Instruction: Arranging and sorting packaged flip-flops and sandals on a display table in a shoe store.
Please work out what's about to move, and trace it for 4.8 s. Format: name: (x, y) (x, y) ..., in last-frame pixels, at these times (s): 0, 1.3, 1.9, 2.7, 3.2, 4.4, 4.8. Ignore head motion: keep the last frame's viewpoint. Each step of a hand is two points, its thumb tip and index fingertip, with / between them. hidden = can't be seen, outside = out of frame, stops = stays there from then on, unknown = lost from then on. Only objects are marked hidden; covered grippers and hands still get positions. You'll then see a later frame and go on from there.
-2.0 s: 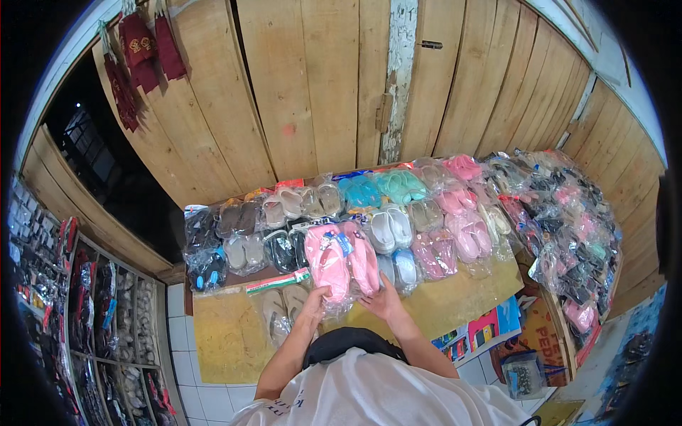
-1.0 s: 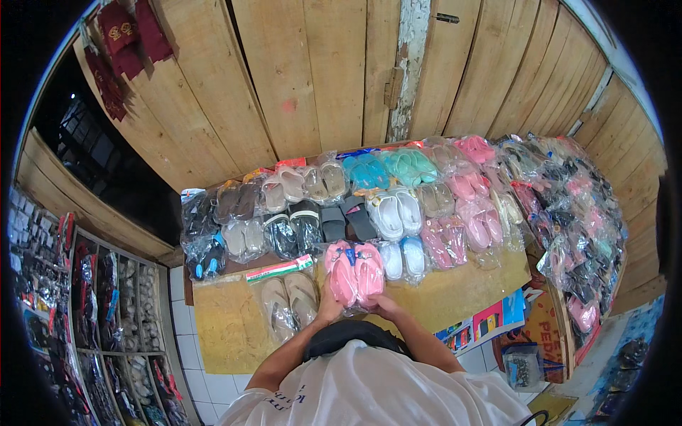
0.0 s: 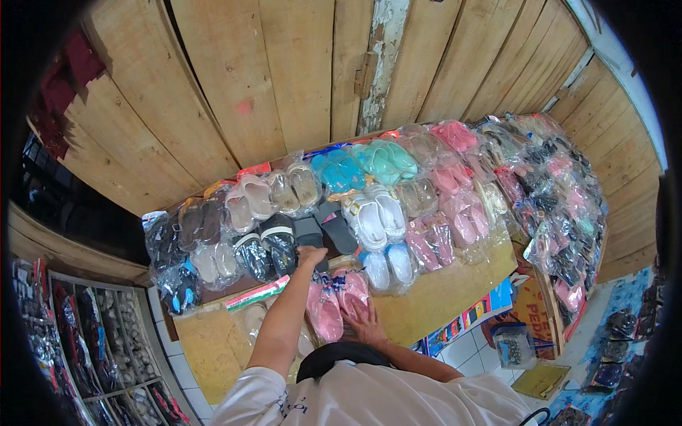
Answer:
bagged pink flip-flops: (338, 302) (334, 279) stops
bagged beige flip-flops: (266, 323) (266, 323) (266, 323) (279, 325) (282, 321) (274, 310) (255, 308)
left hand: (326, 248)/(305, 246) (312, 232)/(317, 232) (335, 309)/(325, 290) (279, 350)/(261, 345) (278, 343)/(272, 337) (273, 341)/(275, 337) (253, 326)/(241, 330)
right hand: (344, 337)/(343, 308) (340, 306)/(337, 278) (372, 289)/(372, 270) (333, 311)/(327, 289) (294, 323)/(302, 315) (293, 316)/(292, 319) (277, 321)/(293, 329)

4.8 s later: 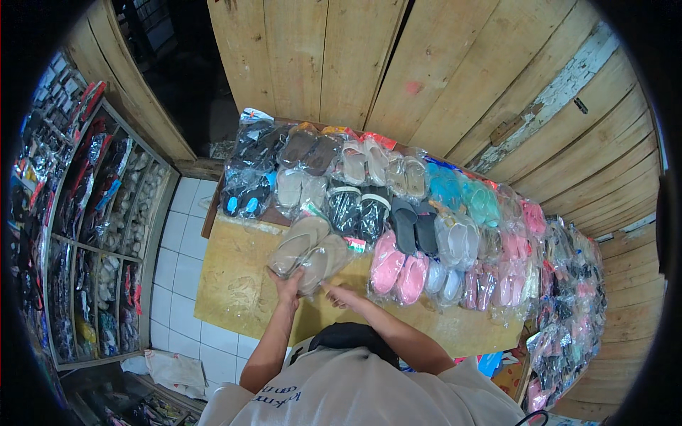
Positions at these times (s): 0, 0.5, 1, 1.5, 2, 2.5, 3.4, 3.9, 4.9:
bagged beige flip-flops: (311, 253) (317, 272) (344, 259) (348, 253) (347, 255) (351, 254) (348, 254) (351, 252) (352, 250)
left hand: (303, 268)/(280, 265) (306, 297)/(281, 286) (338, 278)/(320, 275) (330, 270)/(324, 272) (329, 255)/(323, 254) (333, 258)/(319, 246) (314, 259)/(312, 261) (331, 249)/(335, 253) (330, 269)/(325, 266)
right hand: (327, 278)/(332, 292) (373, 224)/(373, 231) (386, 219)/(383, 219) (361, 271)/(353, 276) (357, 280)/(366, 277) (367, 264)/(363, 263) (365, 261)/(355, 262) (366, 254)/(355, 258) (350, 287)/(352, 278)

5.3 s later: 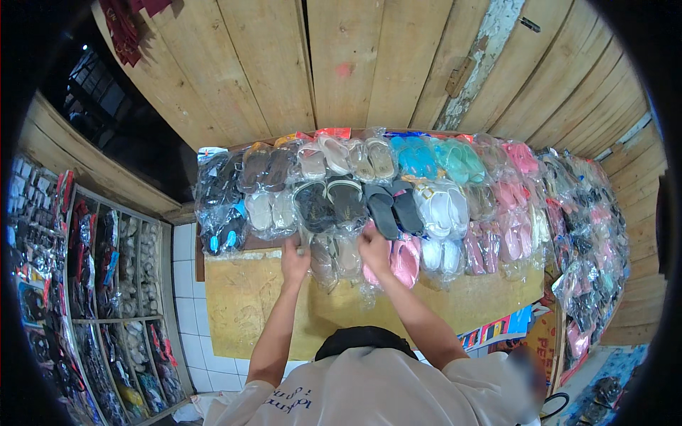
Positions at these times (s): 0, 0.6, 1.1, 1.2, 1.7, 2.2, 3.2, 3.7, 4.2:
left hand: (310, 251)/(300, 244) (336, 237)/(335, 229) (341, 229)/(341, 225) (338, 230)/(342, 223) (325, 222)/(299, 209) (340, 269)/(315, 255) (350, 391)/(356, 391) outside outside
right hand: (357, 239)/(360, 241) (351, 207)/(354, 213) (353, 204)/(357, 215) (355, 205)/(354, 214) (355, 220)/(361, 202) (398, 272)/(422, 256) (399, 358)/(400, 351) (368, 381)/(366, 371) outside

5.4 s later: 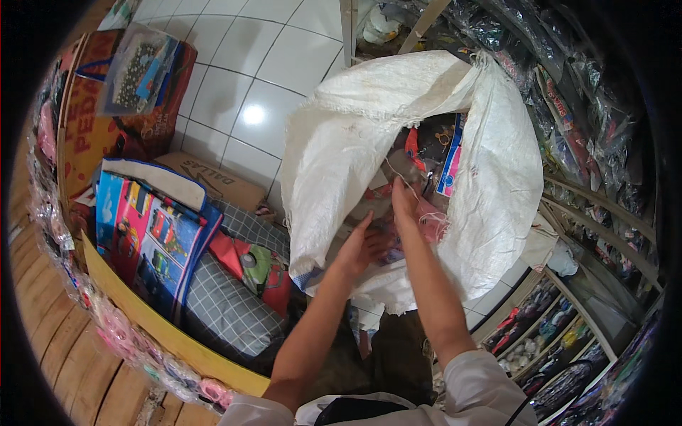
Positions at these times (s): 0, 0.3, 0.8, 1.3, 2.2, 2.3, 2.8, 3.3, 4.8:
white woven sack: (410, 176) (410, 176) (396, 177) (391, 190) stops
bagged gray flip-flops with red straps: hidden (386, 188) (376, 200) (369, 218) (353, 222) (345, 223) (343, 209) (365, 236) outside
bagged pink slide sandals: (428, 220) (428, 220) (428, 220) (428, 220) (404, 216) (398, 213) (395, 200) (417, 173) outside
left hand: (375, 218)/(382, 231) (364, 197)/(346, 208) (329, 210)/(326, 202) (357, 222)/(339, 214) (328, 228)/(332, 221) (321, 226)/(328, 218) (316, 219)/(331, 204) (354, 252)/(357, 241) outside
right hand: (385, 176)/(399, 174) (382, 215)/(390, 211) (373, 172)/(374, 154) (380, 184)/(381, 176) (396, 191)/(398, 180) (385, 169)/(392, 153) (406, 198)/(398, 181) (434, 138)/(428, 138) outside

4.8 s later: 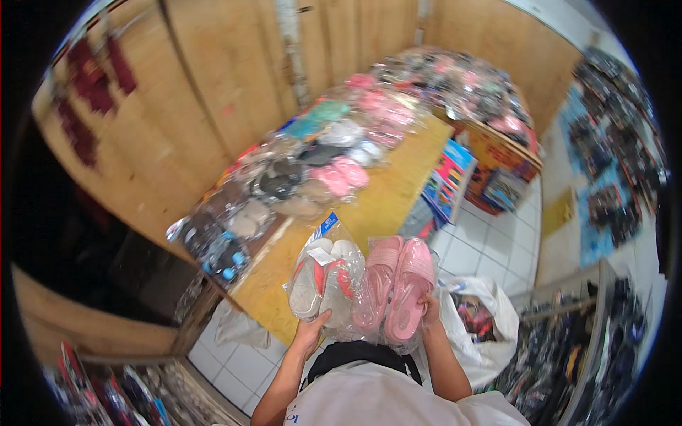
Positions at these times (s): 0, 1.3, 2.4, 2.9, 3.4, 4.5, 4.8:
bagged gray flip-flops with red straps: (325, 277) (281, 304) (265, 296) (264, 296) (267, 292) (254, 279) (242, 278)
bagged pink slide sandals: (394, 288) (314, 250) stops
left hand: (331, 313)/(325, 296) (297, 325)/(282, 336) (282, 325)/(272, 321) (265, 318)/(264, 313) (280, 314)/(274, 316) (220, 269)/(229, 273) (266, 304)/(255, 289)
right hand: (421, 299)/(415, 294) (317, 297)/(315, 291) (294, 292)/(295, 295) (291, 298)/(286, 297) (301, 296)/(293, 297) (271, 275)/(269, 278) (275, 280)/(278, 263)

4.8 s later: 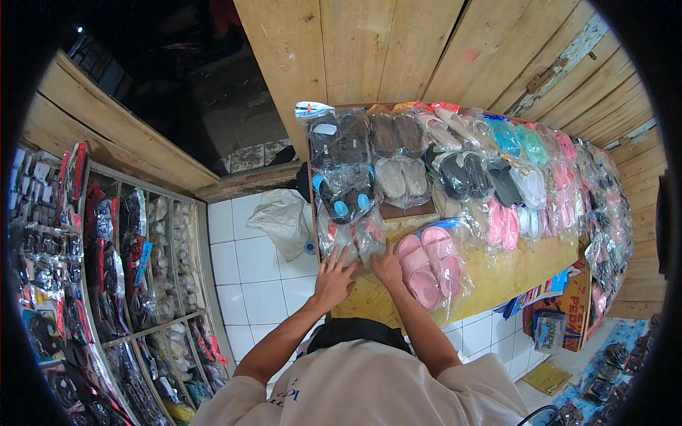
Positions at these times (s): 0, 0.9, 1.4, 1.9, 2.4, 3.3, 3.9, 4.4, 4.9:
bagged pink slide sandals: (429, 265) (424, 261) (406, 255) (411, 253) (412, 247) (409, 243) (409, 239) (397, 243) (397, 223)
bagged cream sandals: (402, 179) (402, 179) (402, 179) (402, 179) (402, 179) (402, 179) (402, 179) (384, 179) (390, 174)
left hand: (353, 280)/(356, 258) (409, 306)/(404, 297) (400, 285)/(394, 279) (413, 292)/(413, 277) (411, 294)/(406, 275) (403, 268)/(404, 262) (406, 229)/(384, 214) (379, 180)/(364, 185) (382, 174)/(377, 172)
right hand: (374, 255)/(389, 240) (456, 275)/(471, 269) (428, 283)/(421, 283) (438, 285)/(448, 279) (441, 262)/(432, 258) (437, 268)/(424, 261) (407, 291)/(417, 253) (410, 278)/(403, 259) (411, 248)/(402, 227)

